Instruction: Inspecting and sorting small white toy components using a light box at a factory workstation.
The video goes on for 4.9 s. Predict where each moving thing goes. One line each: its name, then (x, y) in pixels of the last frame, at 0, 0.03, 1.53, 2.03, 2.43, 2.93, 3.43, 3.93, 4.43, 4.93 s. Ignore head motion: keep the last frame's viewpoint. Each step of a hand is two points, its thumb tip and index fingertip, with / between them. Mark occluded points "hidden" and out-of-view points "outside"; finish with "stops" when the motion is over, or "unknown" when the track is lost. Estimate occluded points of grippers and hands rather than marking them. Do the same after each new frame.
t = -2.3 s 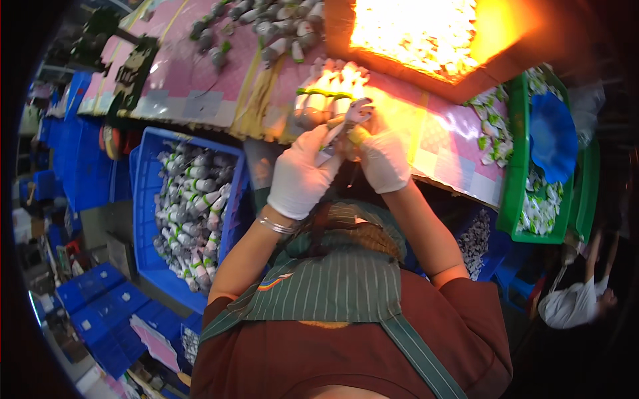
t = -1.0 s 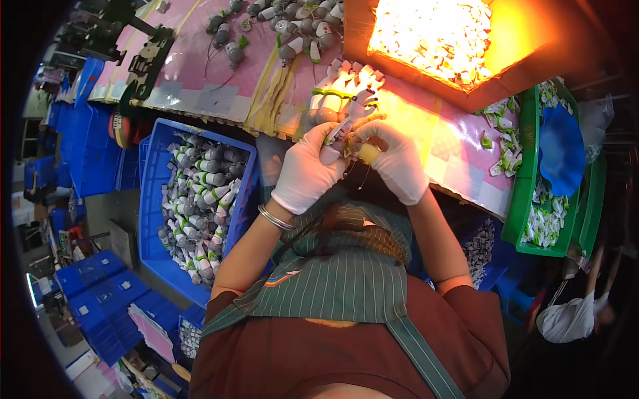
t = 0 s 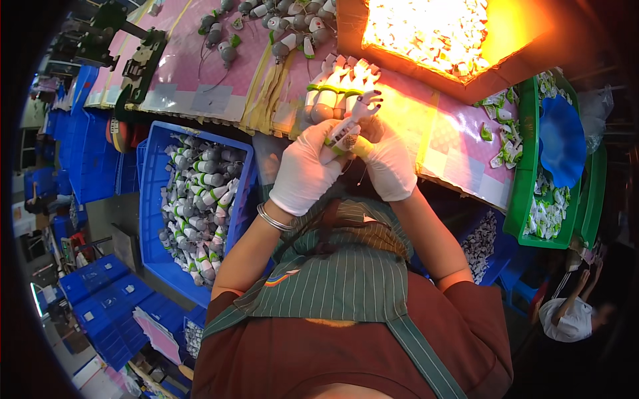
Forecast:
white and grey toy arm with hand: (348, 128) (349, 131) (333, 94) (340, 105) (325, 130) (186, 236) hidden hidden hidden hidden
bunch of white and green toy arms: (337, 90) (337, 90) (356, 98) (356, 102) (330, 130) (183, 224) (171, 241) hidden hidden hidden
grey and white wired toy arm: (227, 54) (227, 54) (227, 54) (227, 54) (227, 54) (227, 54) (227, 54) (227, 54) (251, 80) (324, 139)
left hand: (348, 155)/(344, 121) (350, 157)/(345, 125) (349, 103)/(343, 92) (342, 86)/(326, 93) (334, 109)/(332, 107) (177, 222)/(185, 210) (177, 250)/(165, 254) (188, 111)/(183, 103) (247, 70)/(254, 66) (323, 140)/(331, 137)
right hand: (347, 136)/(345, 123) (347, 137)/(344, 123) (381, 105)/(384, 87) (366, 105)/(363, 94) (328, 125)/(341, 96) (190, 224)/(185, 198) (193, 237)/(183, 226) (291, 145)/(290, 140) (339, 138)/(333, 136) (346, 114)/(334, 115)

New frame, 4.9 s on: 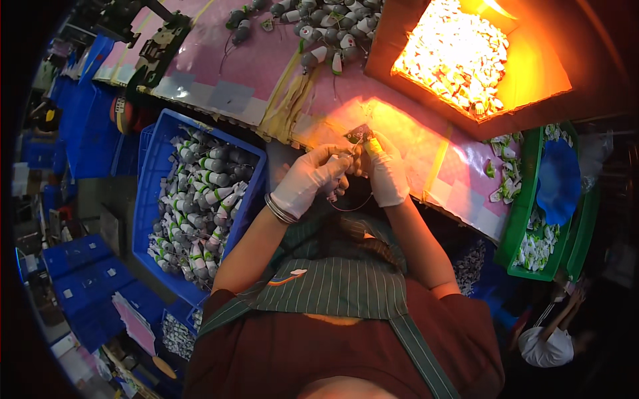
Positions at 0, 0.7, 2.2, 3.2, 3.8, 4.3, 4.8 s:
grey and white wired toy arm: (342, 158) (335, 162) (336, 155) (343, 167) (346, 159) (342, 153) (325, 155)
left hand: (345, 160)/(350, 157) (345, 173)/(339, 148) (342, 164)/(341, 145) (344, 180)/(345, 161) (356, 163)/(356, 158) (347, 158)/(348, 147) (331, 156)/(331, 147)
right hand: (367, 136)/(354, 135) (356, 139)/(351, 145) (352, 155)/(349, 161) (354, 166)/(353, 157) (440, 67)/(446, 72) (456, 58)/(450, 58) (449, 55)/(441, 61)

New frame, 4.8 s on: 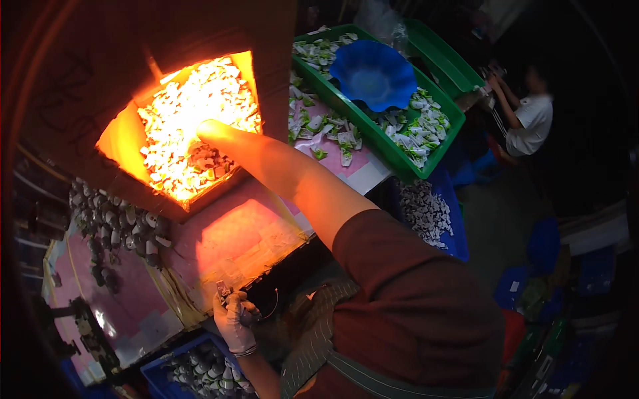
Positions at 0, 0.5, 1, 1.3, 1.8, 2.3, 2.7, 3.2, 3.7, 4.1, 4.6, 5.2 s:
grey and white wired toy arm: (228, 298) (237, 295) (243, 295) (247, 295) (242, 272) (239, 266) (239, 269) (239, 271) (238, 266) (231, 278) (239, 295) (242, 290)
handful of white toy hands: hidden (215, 141) (218, 191) (230, 217) (239, 212) stops
white toy hand piece: hidden hidden hidden hidden hidden hidden hidden hidden hidden hidden (228, 242) (230, 258)
left hand: (231, 295)/(226, 287) (242, 294)/(240, 288) (248, 293)/(243, 287) (255, 291)/(250, 285) (249, 269)/(244, 262) (243, 264)/(242, 257) (242, 267)/(238, 260) (246, 270)/(243, 261) (243, 262)/(240, 253) (231, 271)/(231, 265) (240, 286)/(239, 279) (250, 285)/(242, 277)
right hand: (217, 119)/(218, 128) (180, 141)/(183, 144) (226, 211)/(208, 191) (234, 212)/(218, 199) (191, 109)/(197, 97) (208, 80)/(217, 77) (167, 118)/(182, 108) (130, 118)/(132, 112) (183, 104)/(177, 97) (230, 209)/(235, 203) (232, 252)/(231, 245) (233, 273)/(231, 268)

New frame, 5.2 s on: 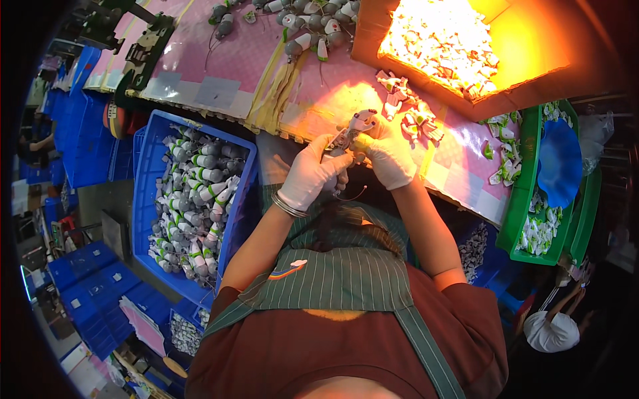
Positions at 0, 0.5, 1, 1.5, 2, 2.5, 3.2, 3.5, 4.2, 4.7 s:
grey and white wired toy arm: (337, 152) (332, 152) (329, 162) (326, 148) (338, 151) (344, 150) (347, 137) (331, 135) (332, 142) (337, 150)
white toy hand piece: (363, 122) (351, 110) (357, 117) (347, 115) (359, 121) (367, 120) (367, 101) (346, 98) (347, 104) (362, 128)
white and green arm cover: hidden hidden hidden hidden hidden (480, 164) (372, 141) (350, 139) (339, 139) (341, 151)
left hand: (351, 157)/(347, 145) (348, 153)/(346, 144) (344, 155)/(347, 150) (341, 154)/(338, 145) (350, 157)/(347, 152) (357, 157)/(353, 152) (361, 144)/(354, 126) (347, 143)/(338, 125) (344, 153)/(336, 125) (347, 159)/(343, 138)
right hand: (354, 134)/(352, 128) (354, 136)/(354, 125) (370, 158)/(350, 146) (455, 152)/(468, 143) (492, 154)/(503, 148) (484, 172)/(481, 159) (367, 149)/(371, 135) (354, 134)/(354, 114) (340, 138)/(340, 122) (365, 129)/(350, 138)

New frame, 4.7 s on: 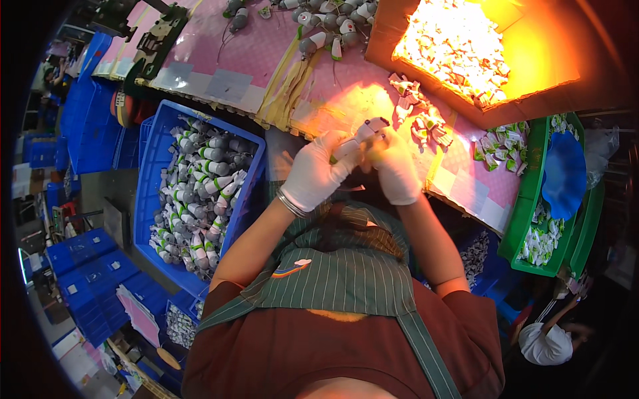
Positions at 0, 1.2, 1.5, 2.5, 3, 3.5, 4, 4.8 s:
grey and white wired toy arm: (346, 150) (224, 150) (234, 156) hidden hidden hidden hidden hidden
white toy hand piece: (372, 129) (231, 130) (221, 138) hidden hidden hidden hidden hidden
white and green arm cover: (350, 151) (225, 147) (233, 153) hidden hidden hidden hidden hidden
grey and white wired toy arm: (239, 21) (239, 21) (239, 21) (239, 21) (239, 21) (239, 21) (237, 15) (289, 74)
left hand: (356, 159)/(353, 138) (237, 153)/(233, 148) (231, 158)/(231, 155) (294, 97)/(284, 76) (286, 119)/(286, 88) (165, 75)/(152, 71) (254, 21)/(247, 9) (281, 72)/(296, 70)
right hand: (376, 130)/(360, 139) (372, 145)/(373, 123) (362, 146)/(359, 130) (368, 155)/(365, 144) (357, 159)/(353, 150) (368, 163)/(366, 156) (367, 165)/(364, 157) (355, 159)/(350, 148)

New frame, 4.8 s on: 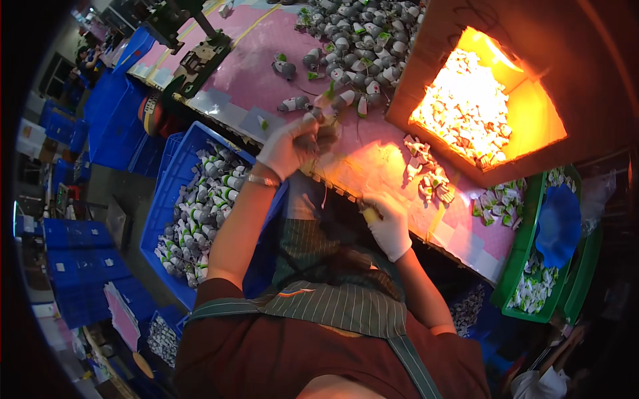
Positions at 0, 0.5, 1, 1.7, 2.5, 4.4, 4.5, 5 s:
grey and white wired toy arm: (319, 125) (354, 199) (352, 204) (354, 194) (358, 196) (375, 191) (379, 190) (368, 192)
left hand: (311, 121)/(324, 121) (354, 195)/(359, 202) (359, 208)/(354, 191) (353, 202)/(357, 183) (364, 210)/(361, 196) (383, 203)/(381, 186) (383, 203)/(381, 184) (375, 201)/(373, 194)
right hand: (366, 206)/(363, 197) (381, 176)/(371, 185) (367, 186)/(365, 193) (375, 192)/(361, 198) (372, 193)/(370, 183) (387, 180)/(391, 172) (390, 179)/(393, 172) (470, 202)/(477, 199)

